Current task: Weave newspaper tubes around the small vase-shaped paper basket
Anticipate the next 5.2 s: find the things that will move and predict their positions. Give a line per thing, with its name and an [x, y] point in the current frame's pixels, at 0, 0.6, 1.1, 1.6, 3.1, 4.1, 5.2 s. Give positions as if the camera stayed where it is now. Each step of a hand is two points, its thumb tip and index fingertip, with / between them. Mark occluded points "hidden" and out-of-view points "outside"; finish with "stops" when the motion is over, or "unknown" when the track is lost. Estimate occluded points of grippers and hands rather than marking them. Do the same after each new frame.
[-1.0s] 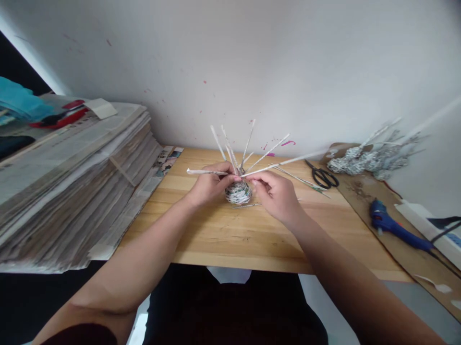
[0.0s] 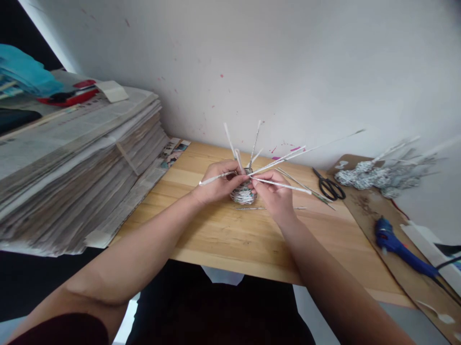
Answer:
left hand: [248, 177]/[244, 180] [246, 179]/[243, 179] [248, 183]/[245, 179] [246, 186]/[246, 177] [244, 164]/[238, 165] [249, 173]/[250, 160] [246, 177]/[248, 179]

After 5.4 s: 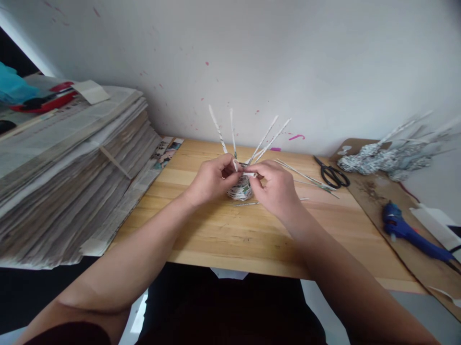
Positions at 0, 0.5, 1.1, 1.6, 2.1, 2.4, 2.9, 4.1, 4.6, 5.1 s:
right hand: [251, 173]/[244, 174] [253, 174]/[245, 177] [248, 176]/[242, 178] [257, 180]/[250, 183] [255, 172]/[250, 176] [255, 173]/[249, 178] [259, 175]/[252, 173] [251, 175]/[247, 169] [246, 174]/[248, 173] [249, 172]/[254, 173]

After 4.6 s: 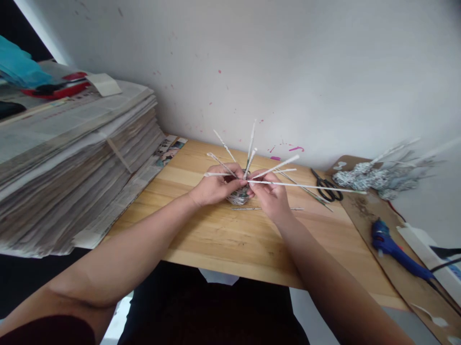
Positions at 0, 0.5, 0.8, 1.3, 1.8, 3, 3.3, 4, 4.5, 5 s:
left hand: [248, 182]/[241, 183] [246, 181]/[241, 182] [244, 176]/[239, 179] [246, 176]/[241, 179] [245, 175]/[241, 179] [243, 179]/[249, 152] [242, 176]/[246, 176] [241, 177]/[249, 176] [246, 178]/[240, 180] [247, 178]/[248, 177]
right hand: [247, 180]/[249, 179] [250, 178]/[255, 179] [252, 181]/[252, 174] [258, 177]/[252, 175] [256, 180]/[243, 176] [251, 180]/[240, 176] [249, 180]/[241, 177] [255, 178]/[253, 179] [253, 179]/[250, 174] [254, 175]/[251, 179]

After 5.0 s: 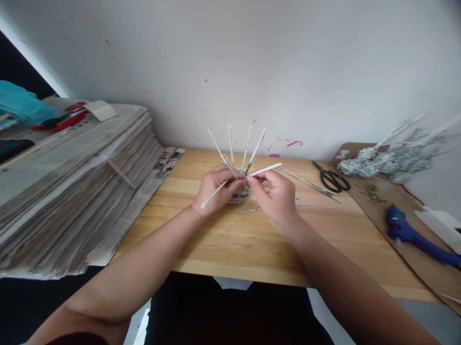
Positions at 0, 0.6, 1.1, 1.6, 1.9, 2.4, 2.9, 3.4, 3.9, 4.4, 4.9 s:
left hand: [245, 180]/[246, 179] [240, 176]/[239, 177] [243, 178]/[240, 180] [244, 178]/[241, 180] [241, 181]/[241, 180] [240, 183]/[236, 182] [220, 158]/[225, 171] [237, 181]/[240, 152] [240, 179]/[240, 172] [238, 173]/[235, 177] [237, 174]/[233, 176]
right hand: [251, 176]/[249, 180] [253, 183]/[249, 176] [248, 174]/[252, 176] [247, 180]/[243, 174] [245, 179]/[241, 177] [242, 182]/[239, 183] [242, 179]/[239, 180] [244, 179]/[239, 177] [244, 179]/[241, 172] [247, 177]/[243, 175] [247, 178]/[251, 189]

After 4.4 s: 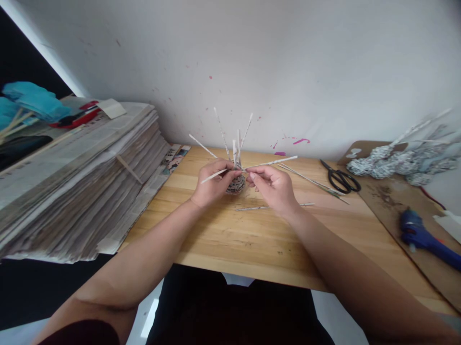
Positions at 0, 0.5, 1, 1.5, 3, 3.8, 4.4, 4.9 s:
left hand: [240, 171]/[237, 174] [239, 171]/[235, 174] [240, 173]/[238, 176] [244, 178]/[239, 182] [243, 168]/[244, 172] [242, 171]/[246, 172] [243, 179]/[249, 167] [246, 179]/[248, 172]
right hand: [249, 174]/[246, 172] [249, 175]/[253, 186] [250, 179]/[244, 172] [247, 182]/[242, 180] [248, 179]/[248, 178] [248, 180]/[251, 178] stops

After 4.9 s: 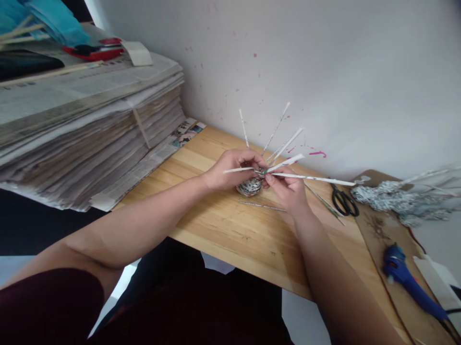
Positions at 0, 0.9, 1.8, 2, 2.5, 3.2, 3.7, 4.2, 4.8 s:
small woven newspaper vase with protruding tubes: [251, 183] [252, 181] [257, 176] [256, 182] [252, 182] [249, 177] [257, 183] stops
left hand: [261, 175]/[265, 169] [261, 166]/[262, 168] [263, 178]/[275, 146] [261, 179]/[267, 174] [258, 176]/[262, 168] [257, 167]/[251, 166] [260, 177]/[255, 177] stops
right hand: [264, 175]/[266, 176] [266, 175]/[266, 176] [261, 176]/[259, 176] [259, 177]/[256, 175] [262, 174]/[263, 171] [270, 169]/[269, 169] [266, 172]/[267, 174] [274, 168]/[272, 172] [265, 173]/[262, 169]

